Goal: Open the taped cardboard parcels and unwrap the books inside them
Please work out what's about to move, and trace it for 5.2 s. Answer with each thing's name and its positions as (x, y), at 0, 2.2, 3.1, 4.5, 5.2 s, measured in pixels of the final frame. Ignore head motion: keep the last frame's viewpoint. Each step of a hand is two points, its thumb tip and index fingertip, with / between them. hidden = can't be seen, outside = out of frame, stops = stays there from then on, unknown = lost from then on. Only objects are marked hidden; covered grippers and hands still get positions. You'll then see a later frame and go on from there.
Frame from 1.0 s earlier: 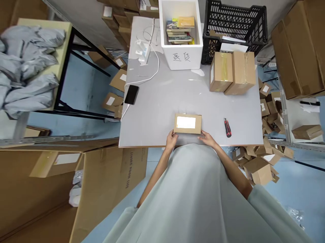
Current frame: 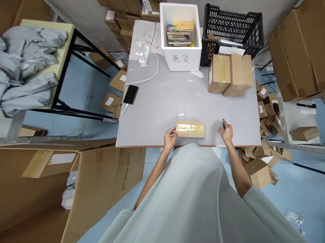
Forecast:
red and black utility knife: (224, 126) (207, 125) (199, 130) (188, 126) (188, 126)
right hand: (220, 127)/(222, 124) (203, 130)/(205, 127) (198, 136)/(200, 130) (194, 127)/(187, 126) (193, 128)/(187, 126)

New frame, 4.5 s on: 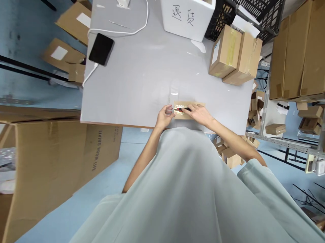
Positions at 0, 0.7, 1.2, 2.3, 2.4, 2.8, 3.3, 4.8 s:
small taped cardboard parcel: (188, 110) (188, 110) (188, 110) (189, 112) (189, 113) (189, 113) (179, 107) (173, 110)
red and black utility knife: (185, 109) (185, 109) (184, 109) (212, 115) (213, 117) (215, 113) (202, 115) hidden
left hand: (176, 113)/(172, 106) (176, 114)/(173, 104) (175, 114)/(175, 105) (175, 113)/(174, 106) (175, 114)/(174, 106) (174, 114)/(173, 104) (162, 108)/(162, 99) (161, 115)/(163, 103)
right hand: (190, 112)/(182, 110) (190, 112)/(182, 110) (187, 113)/(180, 111) (218, 118)/(211, 114) (220, 120)/(213, 116) (212, 111)/(210, 113) (197, 110)/(197, 111) unknown

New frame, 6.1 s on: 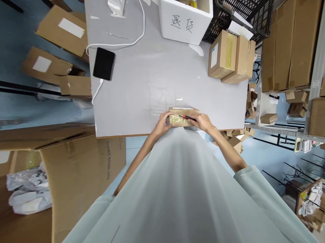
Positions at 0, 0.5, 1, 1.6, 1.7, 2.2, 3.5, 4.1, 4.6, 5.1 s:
red and black utility knife: (189, 118) (181, 118) (195, 117) (210, 116) (212, 115) (209, 123) (183, 123) (179, 120) (180, 128) (193, 126)
left hand: (176, 124)/(173, 114) (175, 124)/(173, 113) (174, 121)/(172, 111) (174, 121)/(171, 111) (179, 123)/(177, 109) (192, 122)/(200, 103) (177, 111)/(175, 109) (175, 111)/(176, 108) (175, 112)/(177, 111) (176, 110)/(176, 108)
right hand: (189, 119)/(186, 115) (180, 120)/(177, 118) unknown

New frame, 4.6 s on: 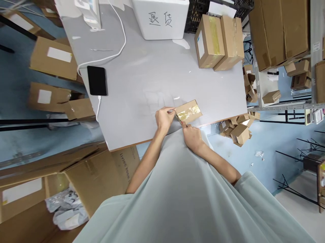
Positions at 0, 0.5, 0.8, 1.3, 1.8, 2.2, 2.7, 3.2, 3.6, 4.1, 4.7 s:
red and black utility knife: (183, 124) (195, 119) (204, 116) (201, 109) (200, 108) (199, 106) (202, 112) (209, 111) (203, 111) (201, 108) (206, 115)
left hand: (174, 109)/(176, 108) (175, 108)/(175, 106) (183, 120)/(177, 105) (195, 118)/(191, 97) (195, 116)/(195, 98) (195, 115)/(195, 99) (196, 117)/(196, 100) (194, 117)/(194, 98) (195, 117)/(196, 101) stops
right hand: (188, 130)/(184, 123) (196, 123)/(194, 114) (205, 118)/(203, 110) (204, 113)/(201, 105) (202, 112)/(199, 104) (201, 112)/(198, 102) (206, 118)/(201, 109) (210, 114)/(210, 106) (204, 112)/(201, 104) (204, 113)/(201, 105) (208, 118)/(207, 111)

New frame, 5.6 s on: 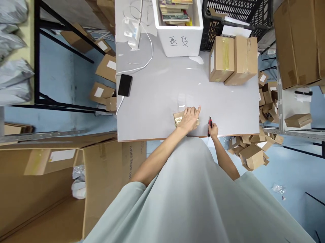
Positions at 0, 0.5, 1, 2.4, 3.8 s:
red and black utility knife: (210, 126) (210, 122) (210, 124) (183, 123) (185, 133)
left hand: (195, 126)/(201, 106) (180, 128)/(176, 109) (196, 123)/(200, 106) (179, 113)/(179, 112) (175, 113)/(179, 111)
right hand: (209, 124)/(210, 125) (209, 119)/(208, 120) (209, 119)/(208, 121) (183, 127)/(184, 118) (189, 140)/(188, 130)

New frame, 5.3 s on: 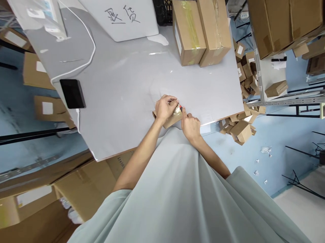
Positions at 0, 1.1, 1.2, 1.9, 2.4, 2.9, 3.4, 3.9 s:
red and black utility knife: (181, 109) (188, 118) (189, 123) (196, 112) (194, 114) (193, 118) (195, 115) (197, 112)
left hand: (177, 101)/(177, 101) (180, 104)/(181, 104) (179, 104)/(181, 104) (160, 123)/(153, 117) (162, 126)/(159, 116) (161, 125)/(161, 113) (156, 118)/(153, 107) (157, 124)/(159, 115)
right hand: (185, 118)/(184, 106) (191, 127)/(189, 117) (193, 130)/(191, 120) (196, 112)/(197, 112) (195, 109)/(196, 105) (171, 110)/(170, 101) (197, 111)/(201, 107) (195, 116)/(199, 113)

